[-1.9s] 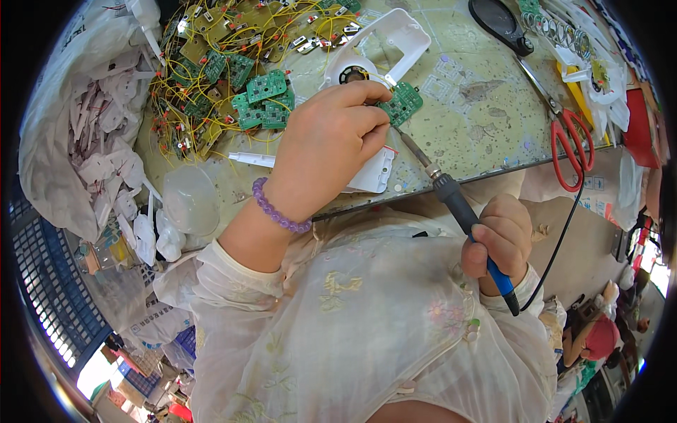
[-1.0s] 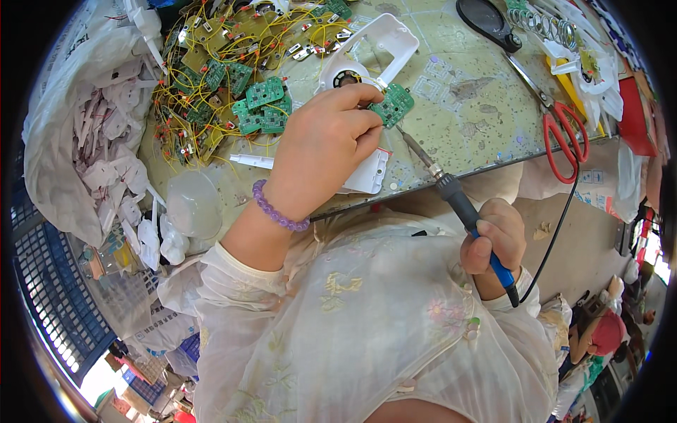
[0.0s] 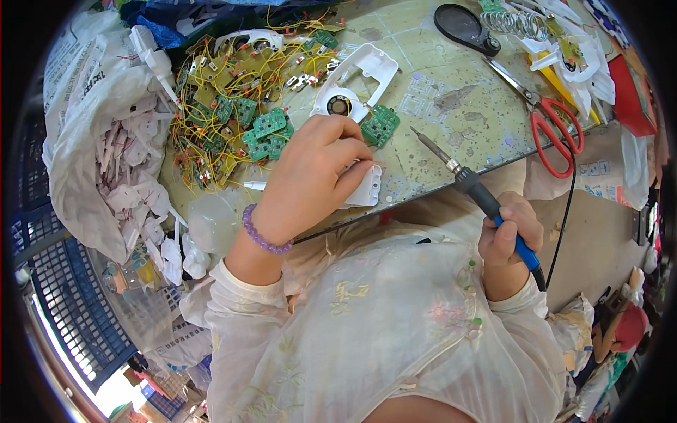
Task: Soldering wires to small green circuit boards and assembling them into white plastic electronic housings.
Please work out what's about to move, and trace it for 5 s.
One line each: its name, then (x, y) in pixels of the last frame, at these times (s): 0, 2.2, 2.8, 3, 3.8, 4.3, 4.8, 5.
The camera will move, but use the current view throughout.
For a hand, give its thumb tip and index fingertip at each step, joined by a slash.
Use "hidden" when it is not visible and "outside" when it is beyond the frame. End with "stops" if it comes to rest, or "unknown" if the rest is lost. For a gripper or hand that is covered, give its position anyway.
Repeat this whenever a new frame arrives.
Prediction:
blue and grey soldering iron: (477, 191) (442, 204) (531, 156) (612, 130) (541, 30) stops
white front housing with speaker: (350, 90) (350, 90) (350, 90) (350, 90) (343, 94) (369, 86) (375, 94) (321, 122)
small green circuit board: (380, 126) (383, 125) (387, 123) (381, 126) (382, 125) (391, 129) (372, 136) (329, 160)
white back housing with wires: (355, 187) (355, 187) (355, 187) (355, 187) (355, 187) (355, 187) (355, 187) (319, 193)
left hand: (363, 164)/(366, 156) (368, 152)/(368, 143) (371, 148)/(372, 143) (367, 150)/(366, 145) (374, 152)/(372, 146) (363, 144)/(350, 140) (367, 131)/(347, 132) (325, 156)/(311, 152)
right hand: (507, 228)/(506, 209) (455, 234)/(462, 225) (545, 216)/(554, 196) (636, 174)/(630, 164) (397, 84)/(387, 70) (391, 77)/(394, 62) (378, 125)/(378, 107) (348, 170)/(346, 140)

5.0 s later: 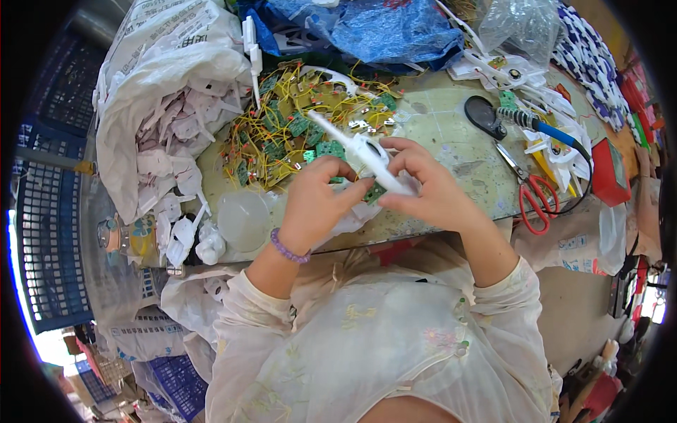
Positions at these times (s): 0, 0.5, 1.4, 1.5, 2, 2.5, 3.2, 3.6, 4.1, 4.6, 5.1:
white front housing with speaker: (374, 161) (349, 194) (187, 267) (176, 293) hidden hidden hidden hidden hidden hidden hidden
small green circuit board: (372, 190) (348, 221) hidden hidden hidden hidden hidden hidden hidden hidden hidden
white back housing with wires: (353, 216) (331, 232) (195, 272) (181, 300) hidden hidden hidden hidden hidden hidden hidden
white back housing with wires: hidden hidden hidden hidden hidden hidden (353, 202) (358, 214) (358, 214) (372, 219) (372, 219)
white front housing with speaker: hidden hidden hidden hidden outside outside outside outside outside (363, 74) (383, 131)
left hand: (368, 187)/(354, 183) (293, 220)/(292, 201) (213, 259)/(184, 269) (188, 285)/(180, 293) (178, 280)/(165, 299) (175, 166)/(174, 157) (315, 194)/(301, 183) (318, 93)/(314, 72) (334, 0)/outside (391, 129)/(337, 52) (385, 194)/(373, 137)
right hand: (386, 200)/(390, 178) (383, 217)/(350, 165) (425, 205)/(422, 157) (424, 210)/(423, 164) (424, 217)/(423, 182) (420, 214)/(417, 188) (378, 231)/(379, 184) (384, 234)/(381, 197) (391, 217)/(390, 203) (406, 188)/(410, 158) (404, 139)/(389, 109)

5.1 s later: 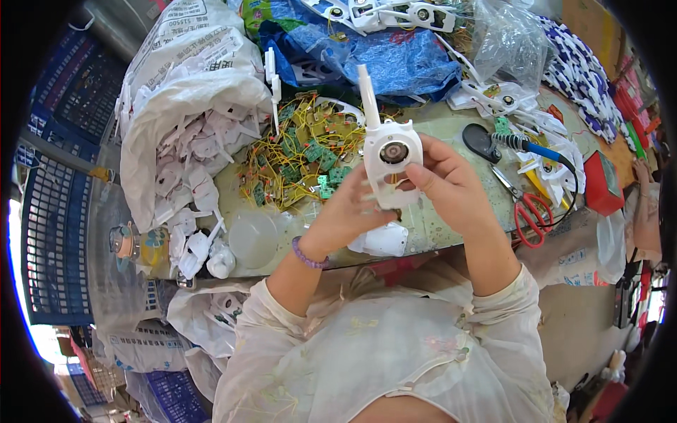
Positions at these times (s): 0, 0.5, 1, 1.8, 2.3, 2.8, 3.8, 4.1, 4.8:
white front housing with speaker: (392, 159) (409, 175) (398, 167) stops
small green circuit board: (392, 181) (378, 203) (383, 193) (406, 205) (407, 200) (407, 200) (407, 200) (408, 203) (415, 195)
left hand: (393, 214)/(383, 164) (379, 192)/(385, 177) (371, 183)/(393, 178) (389, 220)/(391, 212) (393, 215)/(392, 211) (391, 213)/(392, 209) (380, 225)/(380, 218) (381, 225)/(380, 219) (405, 216)/(405, 211)
right hand: (410, 165)/(398, 139) (415, 173)/(397, 167) (401, 210)/(396, 190) (413, 201)/(411, 193) (406, 214)/(406, 203) (405, 211)/(402, 211) (407, 218)/(402, 220) (415, 211)/(422, 197) (397, 261)/(400, 239)

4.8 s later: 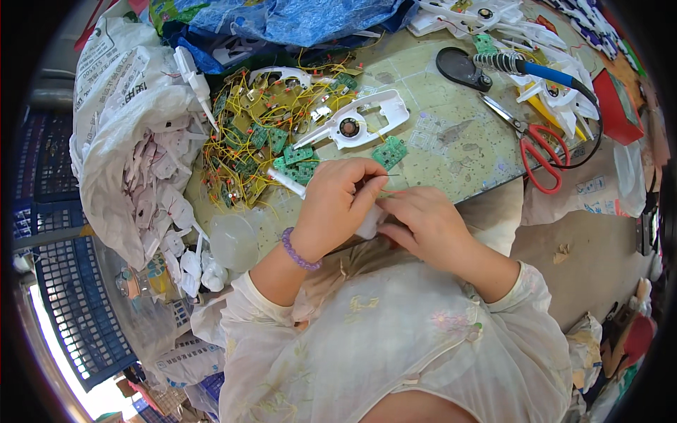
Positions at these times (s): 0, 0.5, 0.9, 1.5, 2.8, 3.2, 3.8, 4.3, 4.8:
blue and grey soldering iron: (523, 67) (523, 67) (526, 69) (515, 196) (443, 211) (442, 213) (442, 213) (446, 213) (466, 206)
right hand: (384, 235)/(383, 210) (414, 191)/(419, 179) (533, 73)/(542, 66) (552, 227)/(547, 213) (460, 250)/(468, 236) (457, 251)/(464, 236) (456, 251)/(463, 238) (462, 253)/(469, 238) (482, 243)/(492, 228)

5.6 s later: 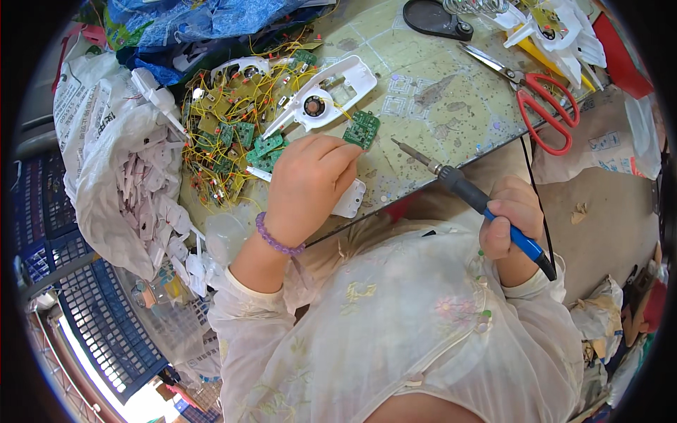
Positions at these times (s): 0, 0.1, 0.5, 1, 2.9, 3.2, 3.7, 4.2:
blue and grey soldering iron: (463, 188) (459, 188) (444, 189) (432, 181) (430, 193) (439, 191) (618, 96) outside
right hand: (488, 217)/(495, 202) (484, 218)/(490, 203) (470, 219)/(476, 204) (456, 210)/(464, 196) (447, 224)/(453, 212) (456, 226)/(461, 214) (644, 140)/(650, 132) outside/(528, 6)

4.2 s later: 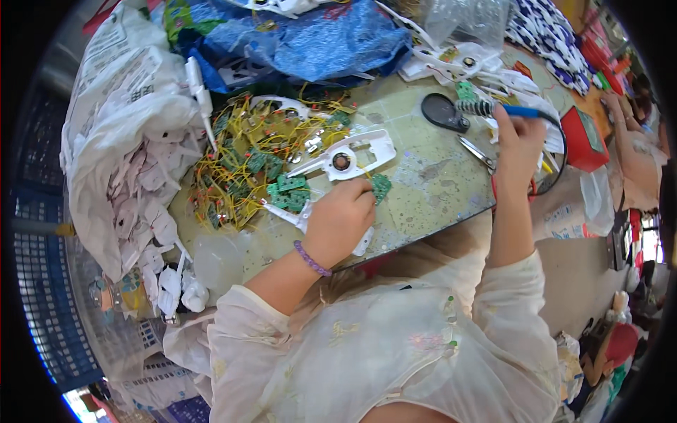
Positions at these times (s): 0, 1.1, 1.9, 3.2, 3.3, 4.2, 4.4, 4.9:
white back housing with wires: (350, 235) (347, 228) (328, 230) (348, 229) (353, 221) hidden hidden hidden
white front housing with speaker: (350, 158) (342, 164) (323, 209) (335, 215) (337, 213) hidden hidden hidden
small green circuit board: (379, 188) (338, 196) (294, 224) hidden hidden hidden hidden hidden
left hand: (371, 208)/(370, 202) (342, 213)/(333, 182) (260, 229)/(226, 211) (342, 252)/(332, 198) (349, 243)/(338, 190) (200, 321)/(191, 325) (210, 312)/(195, 314) (165, 243)/(156, 232)
right hand: (500, 106)/(514, 111) (353, 170)/(358, 166) (352, 242)/(332, 207) (361, 241)/(338, 213) (374, 226)/(359, 194) (398, 203)/(391, 184) (400, 210)/(393, 194) (408, 207)/(404, 199)

